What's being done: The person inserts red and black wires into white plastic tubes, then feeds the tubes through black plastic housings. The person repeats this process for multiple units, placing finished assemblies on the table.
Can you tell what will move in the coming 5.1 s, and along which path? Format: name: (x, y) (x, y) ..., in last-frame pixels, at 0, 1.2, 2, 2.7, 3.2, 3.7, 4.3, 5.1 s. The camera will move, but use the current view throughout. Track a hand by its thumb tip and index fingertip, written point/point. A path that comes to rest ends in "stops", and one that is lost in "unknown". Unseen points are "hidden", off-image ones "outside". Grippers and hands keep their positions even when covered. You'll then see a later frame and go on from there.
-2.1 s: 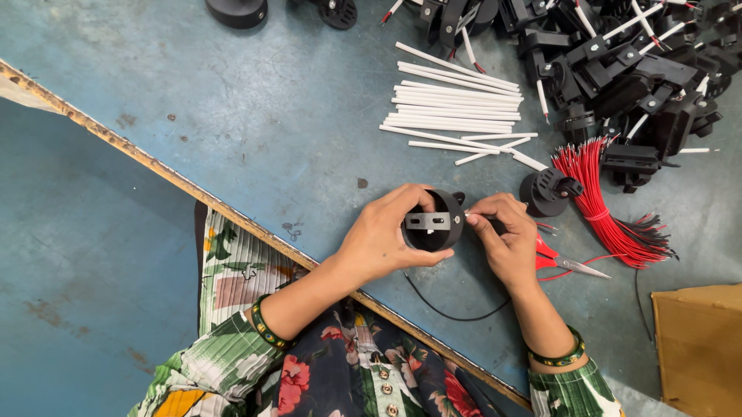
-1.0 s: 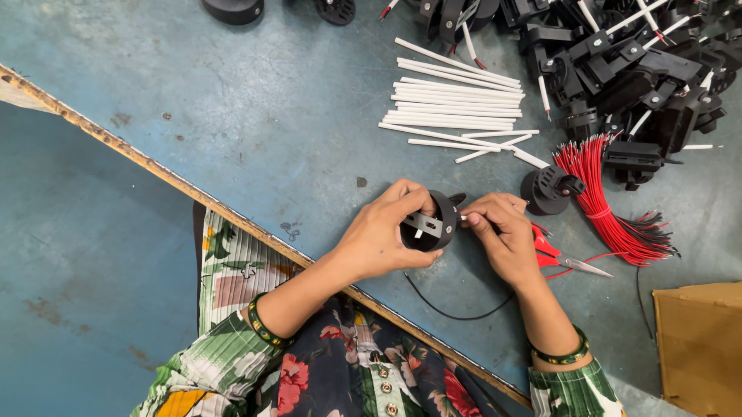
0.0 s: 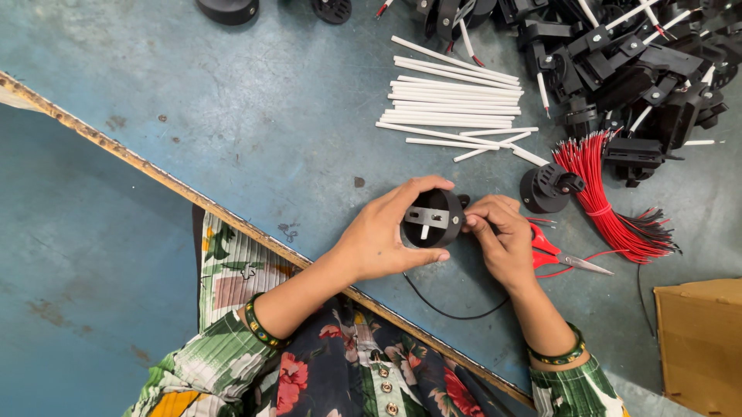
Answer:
black round plastic housing: (434, 218) (397, 190) (399, 197) (406, 201) (412, 192) (411, 190) (410, 202) (403, 211)
white tube with wires inside: (466, 222) (471, 188) (477, 188) (476, 199) (484, 188) (484, 183) (482, 179) (465, 209)
left hand: (445, 259)/(446, 183) (417, 228)/(389, 154) (416, 234)/(398, 164) (422, 238)/(405, 166) (433, 223)/(400, 186) (433, 222)/(407, 192) (426, 237)/(404, 205) (412, 253)/(392, 213)
right hand: (465, 214)/(465, 220) (512, 194)/(514, 189) (515, 197)/(517, 197) (508, 205)/(509, 201) (523, 191)/(526, 189) (523, 191)/(527, 188) (518, 192)/(520, 197) (495, 206)/(488, 200)

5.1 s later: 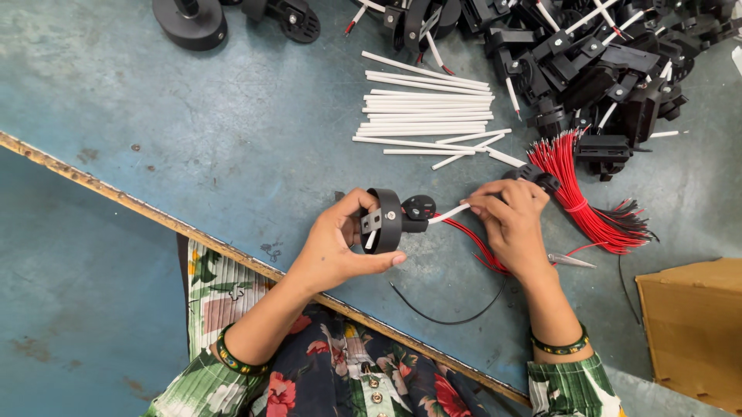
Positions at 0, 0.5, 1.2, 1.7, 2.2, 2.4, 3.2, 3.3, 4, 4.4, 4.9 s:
black round plastic housing: (388, 220) (398, 221) (395, 216) (398, 211) (403, 212) (401, 204) (411, 178) (410, 178) (335, 170) (342, 106) (334, 109)
white tube with wires inside: (450, 213) (462, 219) (459, 225) (457, 207) (461, 206) (460, 204) (466, 192) (466, 192) (405, 209) (377, 179) (374, 182)
left hand: (400, 260)/(378, 222) (407, 263)/(387, 225) (406, 257)/(386, 220) (414, 248)/(389, 215) (418, 248)/(394, 212) (420, 238)/(392, 206) (442, 208)/(412, 189) (442, 207)/(412, 188) (338, 170)/(321, 136) (323, 176)/(326, 157) (379, 189)/(399, 191)
right hand: (479, 208)/(472, 202) (485, 205)/(488, 201) (482, 213)/(480, 213) (488, 213)/(483, 204) (486, 213)/(485, 198) (492, 212)/(486, 205) (491, 205)/(491, 195) (490, 205)/(490, 195) (445, 234)/(443, 232) (414, 236)/(399, 227) (408, 237)/(396, 248)

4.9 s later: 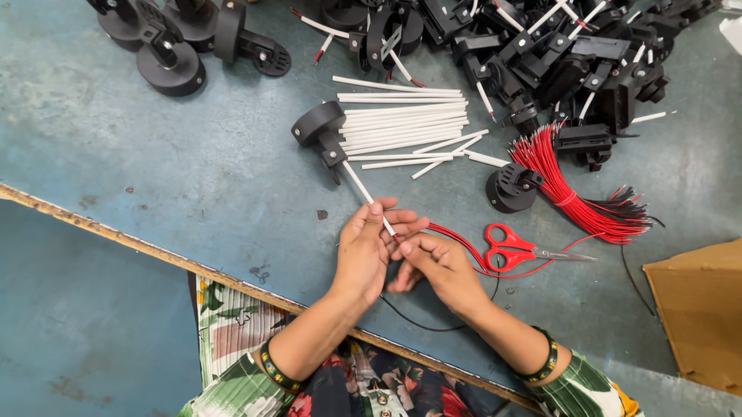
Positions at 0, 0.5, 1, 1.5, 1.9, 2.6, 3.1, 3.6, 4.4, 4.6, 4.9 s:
black round plastic housing: (322, 132) (322, 138) (331, 139) (327, 142) (294, 153) (335, 4) (285, 18) stops
white tube with wires inside: (368, 197) (370, 201) (376, 202) (374, 204) (323, 211) outside outside stops
black round plastic housing: (247, 42) (247, 42) (247, 42) (247, 42) (247, 42) (247, 42) (247, 42) (217, 53) (308, 130) stops
white plastic tube: hidden hidden hidden hidden hidden hidden hidden (397, 161) (405, 165) (401, 209) (409, 234)
left hand: (373, 203)/(394, 203) (381, 211)/(400, 215) (389, 210)/(409, 216) (386, 211)/(406, 217) (336, 256)/(345, 240) (307, 49)/(318, 41) (286, 28)/outside (275, 93)/(280, 80) (356, 166)/(354, 158) (382, 231)/(389, 225) (384, 254)/(384, 248)
right hand: (408, 248)/(398, 259) (410, 248)/(397, 255) (418, 247)/(403, 258) (423, 248)/(404, 261) (438, 236)/(429, 272) (412, 228)/(401, 248) (393, 241)/(389, 256) (387, 245)/(384, 261) (383, 244)/(373, 246) (403, 237)/(392, 221) (411, 234)/(400, 231)

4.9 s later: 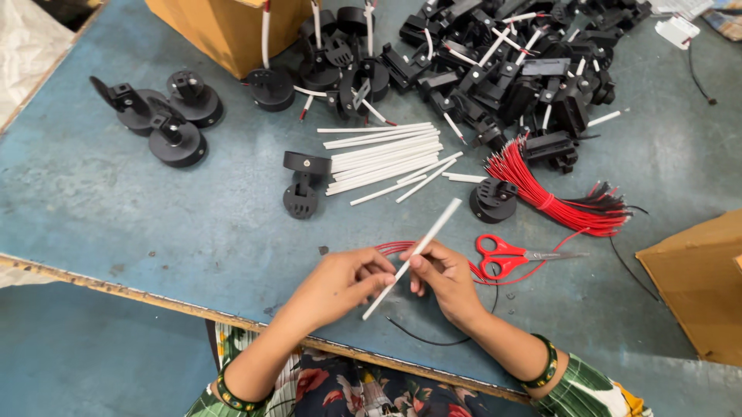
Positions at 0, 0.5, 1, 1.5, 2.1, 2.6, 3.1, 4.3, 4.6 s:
white plastic tube: (412, 258) (414, 255) (403, 265) (424, 251) (430, 241) (390, 265) (394, 253) (403, 258) (403, 260)
red wire: (398, 254) (398, 254) (398, 254) (398, 254) (383, 259) (377, 281) (389, 269) (378, 274) (377, 274)
black wire: (452, 343) (452, 343) (452, 343) (452, 343) (452, 343) (452, 343) (452, 343) (387, 279) (387, 280)
left hand: (390, 280)/(389, 274) (328, 181)/(293, 129) (317, 173)/(303, 152) (352, 295)/(342, 278) (343, 281)/(335, 275) (353, 293)/(343, 286) (381, 323)/(381, 304) (362, 278)/(360, 264) (364, 287)/(362, 271)
right hand: (414, 258)/(403, 256) (418, 252)/(406, 256) (407, 261)/(394, 269) (430, 248)/(414, 253) (433, 241)/(420, 243) (399, 279)/(400, 264) (406, 269)/(407, 255) (410, 270)/(411, 267) (410, 272)/(411, 267)

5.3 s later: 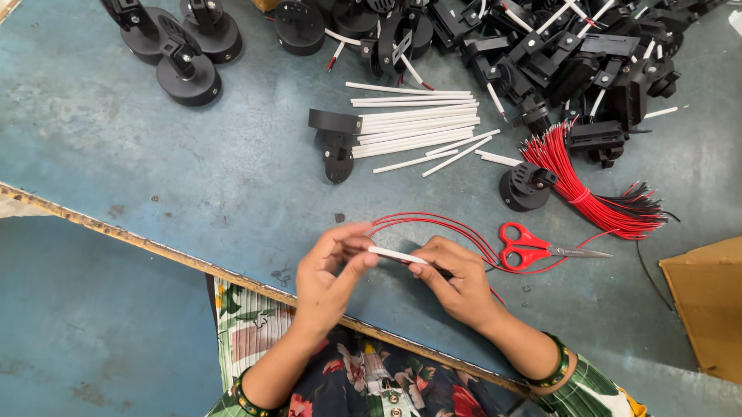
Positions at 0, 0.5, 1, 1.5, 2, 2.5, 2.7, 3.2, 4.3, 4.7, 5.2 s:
white plastic tube: (401, 256) (410, 261) (567, 210) (533, 224) (537, 225) (550, 229) (547, 228) (523, 230) (534, 238) (540, 211) (517, 232)
red wire: (403, 263) (409, 268) (424, 256) (431, 275) (429, 274) (427, 268) (428, 270) (419, 273) (412, 271) (436, 243) (415, 263)
black wire: (401, 263) (409, 270) (426, 256) (433, 276) (431, 276) (427, 271) (428, 273) (419, 275) (414, 273) (438, 244) (416, 265)
left hand: (372, 260)/(364, 229) (392, 264)/(397, 258) (403, 281)/(412, 275) (421, 290)/(431, 279) (424, 288)/(428, 273) (419, 282)/(420, 267) (419, 283)/(421, 266) (421, 286)/(408, 244) (418, 286)/(412, 261) (413, 274)/(426, 260) (408, 268)/(412, 263)
right hand: (413, 269)/(410, 260) (418, 273)/(411, 269) (585, 212)/(559, 207) (556, 218)/(531, 218) (553, 221)/(529, 220) (518, 242)/(507, 232) (513, 243)/(504, 236) (452, 267)/(451, 256) (438, 264)/(439, 259) (477, 227)/(475, 222) (433, 259)/(430, 253)

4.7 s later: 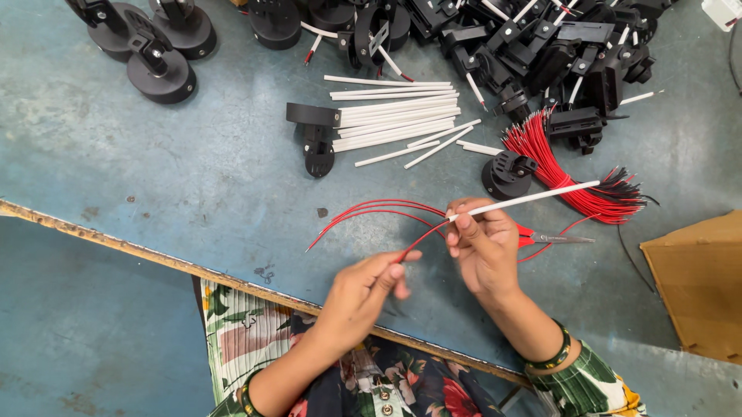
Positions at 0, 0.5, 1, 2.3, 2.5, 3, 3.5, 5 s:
white plastic tube: (524, 199) (503, 221) (516, 199) (475, 212) (474, 213) (461, 222) (473, 208) (395, 266)
red wire: (424, 235) (404, 256) (407, 242) (394, 266) (392, 268) (382, 273) (388, 267) (445, 327)
black wire: (425, 236) (404, 257) (407, 244) (395, 267) (393, 269) (382, 275) (388, 268) (448, 326)
left hand: (401, 267)/(414, 253) (396, 261)/(400, 256) (369, 267)/(390, 259) (387, 280)/(387, 270) (385, 278)/(387, 270) (379, 280)/(378, 273) (378, 280)/(378, 276) (348, 199)/(354, 194)
right hand: (464, 218)/(462, 213) (421, 252)/(418, 246) (454, 219)/(450, 213) (414, 257)/(409, 250) (410, 262)/(405, 255) (397, 268)/(390, 264) (452, 222)/(420, 217) (399, 281)/(381, 268)

